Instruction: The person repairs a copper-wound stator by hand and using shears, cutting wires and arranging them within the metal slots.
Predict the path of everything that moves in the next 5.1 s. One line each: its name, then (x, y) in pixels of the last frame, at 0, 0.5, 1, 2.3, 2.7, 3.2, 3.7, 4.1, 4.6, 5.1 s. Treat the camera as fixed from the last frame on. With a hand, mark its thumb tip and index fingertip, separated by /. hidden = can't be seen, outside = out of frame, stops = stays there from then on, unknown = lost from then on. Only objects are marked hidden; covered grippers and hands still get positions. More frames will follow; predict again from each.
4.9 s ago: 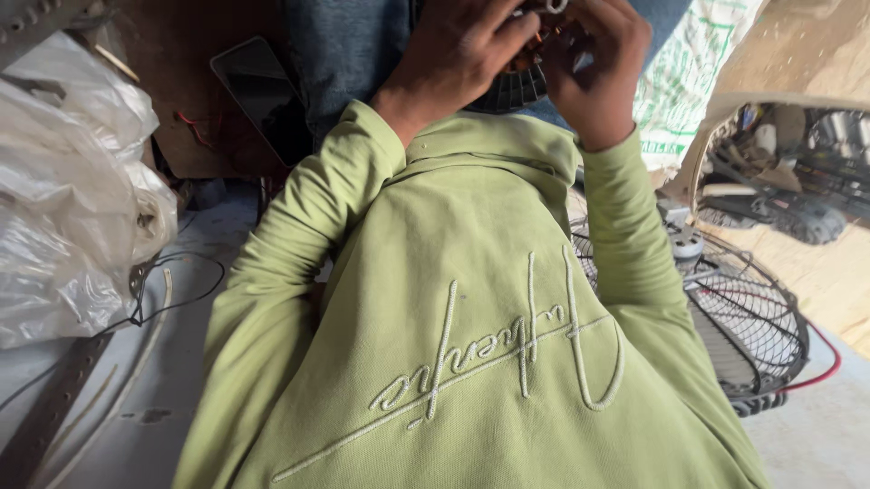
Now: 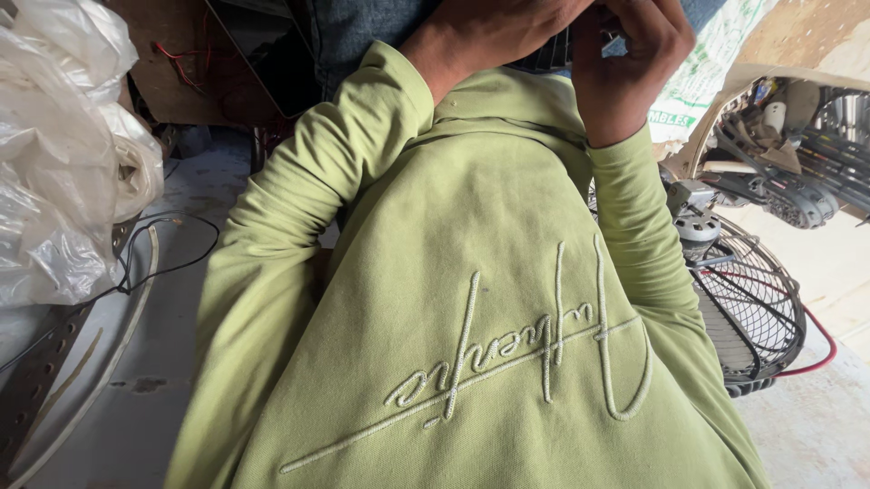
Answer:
right hand: (596, 7)/outside (578, 19)/(587, 0) (555, 40)/(565, 1) (600, 24)/(612, 29) outside (649, 8)/outside unknown

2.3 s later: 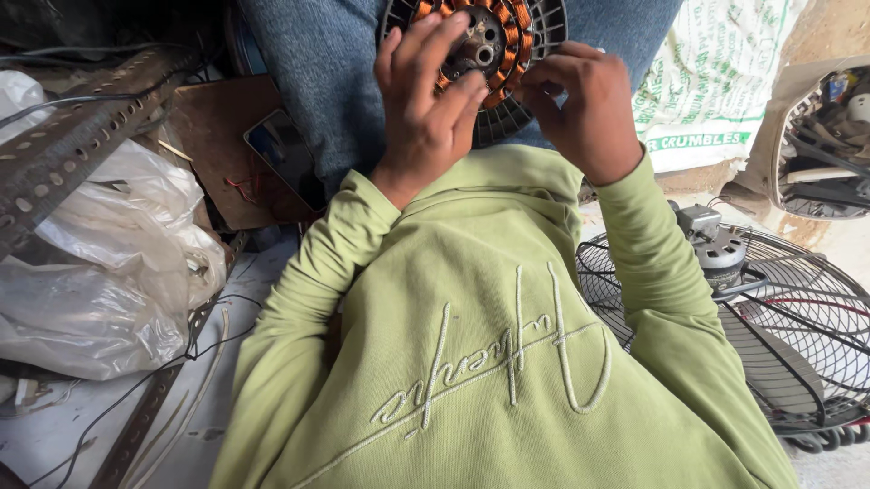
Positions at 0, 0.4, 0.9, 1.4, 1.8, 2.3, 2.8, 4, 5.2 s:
copper-wound stator: (473, 49) (474, 38) (484, 26) (478, 84) (478, 84) (478, 84) (478, 84) (471, 26) (465, 31)
small yellowish insulation sleeve: hidden hidden hidden hidden hidden hidden outside hidden (468, 115)
left hand: (481, 88)/(477, 79) (471, 93)/(484, 88) (466, 81)/(467, 75) outside outside outside outside (464, 90)/(459, 78) (460, 114)/(456, 110)
right hand: (519, 88)/(531, 89) (534, 66)/(552, 59) (541, 73)/(544, 63) outside unknown

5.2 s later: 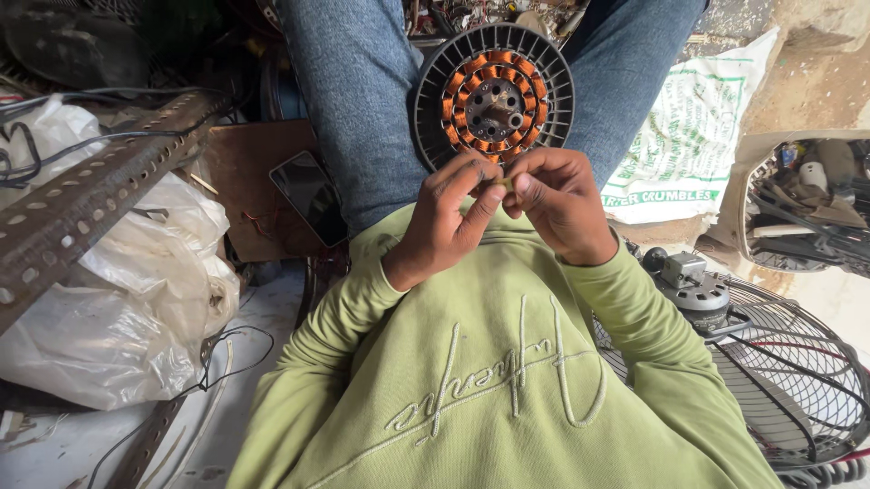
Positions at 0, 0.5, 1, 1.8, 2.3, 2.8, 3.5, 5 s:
small yellowish insulation sleeve: (504, 183) (504, 199) (505, 206) (508, 202) (505, 177) (504, 177) hidden hidden
left hand: (499, 185)/(495, 180) (500, 199)/(494, 191) (503, 207)/(501, 196) (509, 199)/(502, 197) (493, 168)/(496, 178) (491, 172)/(499, 175) (498, 152)/(490, 136) (485, 151)/(482, 144)
right hand: (524, 178)/(517, 177) (518, 200)/(512, 197) (518, 208)/(513, 204) (513, 206)/(514, 201) (513, 186)/(525, 148) (519, 173)/(560, 151) (558, 137)/(556, 133) outside

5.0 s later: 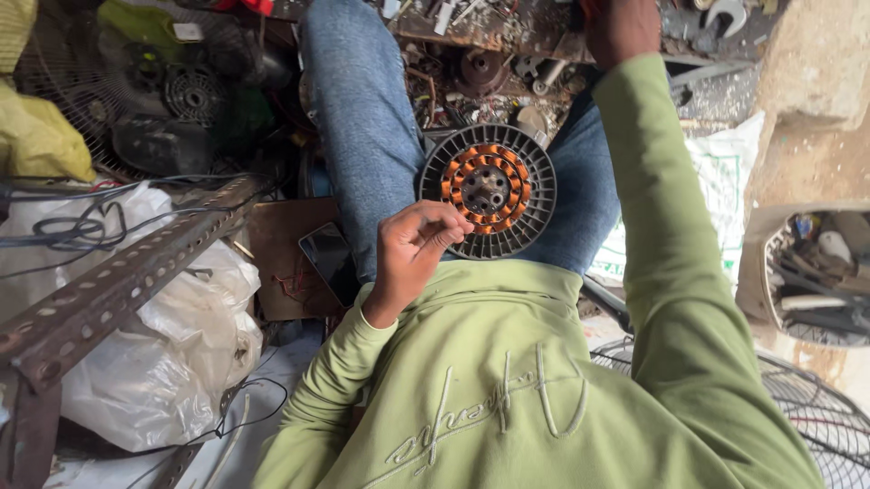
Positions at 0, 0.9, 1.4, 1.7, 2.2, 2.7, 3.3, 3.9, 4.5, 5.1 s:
orange-handled scissors: hidden (467, 280) (478, 279) (565, 194) (535, 224) (536, 212) stops
left hand: (460, 229)/(457, 224) (447, 235)/(435, 234) (457, 238)/(443, 237) (456, 234)/(459, 226) (477, 241)/(469, 208) (487, 247)/(494, 213) (488, 243)/(489, 229) (494, 251)/(495, 240) (500, 242)/(497, 235) (497, 214)/(497, 208)
right hand: (589, 13)/outside (465, 303)/(468, 259) (472, 296)/(481, 261) (551, 213)/(571, 195) (530, 241)/(548, 236) (507, 251)/(505, 243) (515, 235)/(511, 225) (509, 236)/(508, 226) (511, 232)/(508, 222) (503, 246)/(494, 232)

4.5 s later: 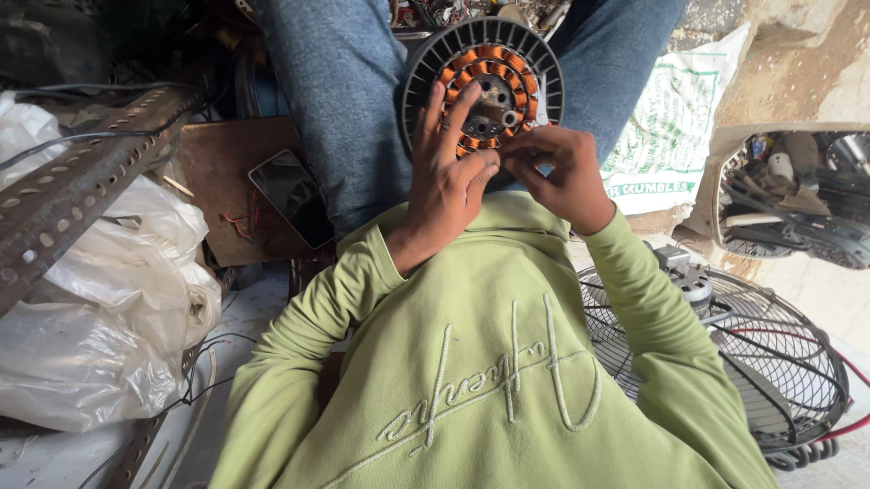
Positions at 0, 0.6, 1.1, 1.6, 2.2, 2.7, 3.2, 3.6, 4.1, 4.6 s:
copper-wound stator: (487, 98) (486, 95) (481, 91) (482, 91) (486, 98) (484, 99) (489, 105) (494, 109) (490, 110) (485, 121)
left hand: (495, 171)/(491, 163) (492, 137)/(491, 130) (488, 136)/(490, 131) (485, 132)/(486, 126) (481, 135)/(476, 128) (491, 157)/(486, 143) (500, 166)/(489, 136) (478, 140)/(477, 80) (500, 137)/(502, 96) (453, 90)/(495, 80)
right hand: (508, 159)/(505, 147) (499, 176)/(490, 159) (501, 172)/(490, 156) (498, 175)/(484, 153) (516, 172)/(515, 141) (520, 164)/(526, 155) (544, 158)/(536, 149) (541, 139)/(552, 124) (547, 142)/(549, 130) (670, 125)/(694, 116)

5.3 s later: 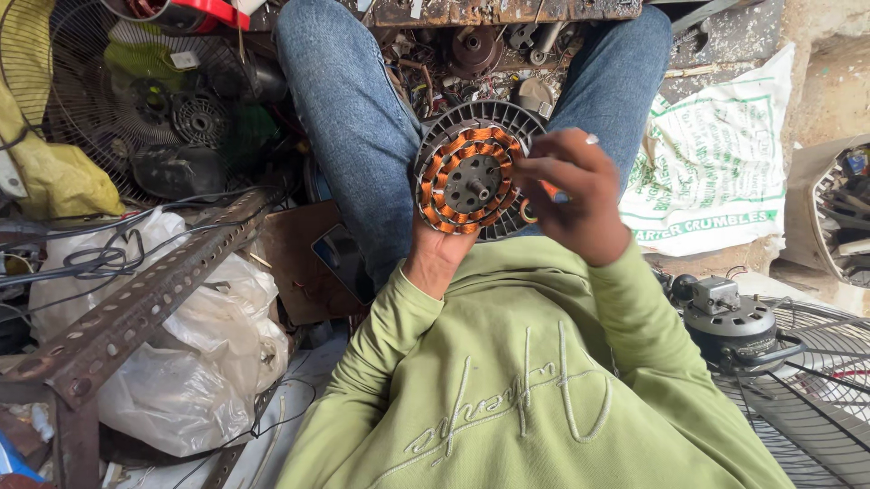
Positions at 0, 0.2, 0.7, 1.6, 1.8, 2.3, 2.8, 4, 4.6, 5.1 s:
copper-wound stator: (470, 179) (473, 177) (479, 193) (484, 201) (482, 201) (485, 210) (486, 183) (486, 166) stops
left hand: (443, 164)/(471, 148) (445, 160)/(475, 144) (454, 161)/(493, 155) (445, 164)/(470, 165) (445, 164)/(468, 161) (453, 170)/(476, 169) (460, 159)/(492, 146) (457, 174)/(454, 142) (453, 193)/(449, 159) (465, 196)/(452, 172)
right hand: (521, 186)/(518, 171) (560, 183)/(561, 166) (530, 189)/(524, 177) (509, 207)/(512, 189) (509, 206)/(508, 186) (519, 198)/(522, 187) (552, 161)/(552, 146) (522, 133)/(516, 110) (497, 169)/(498, 163) (507, 189)/(505, 177)

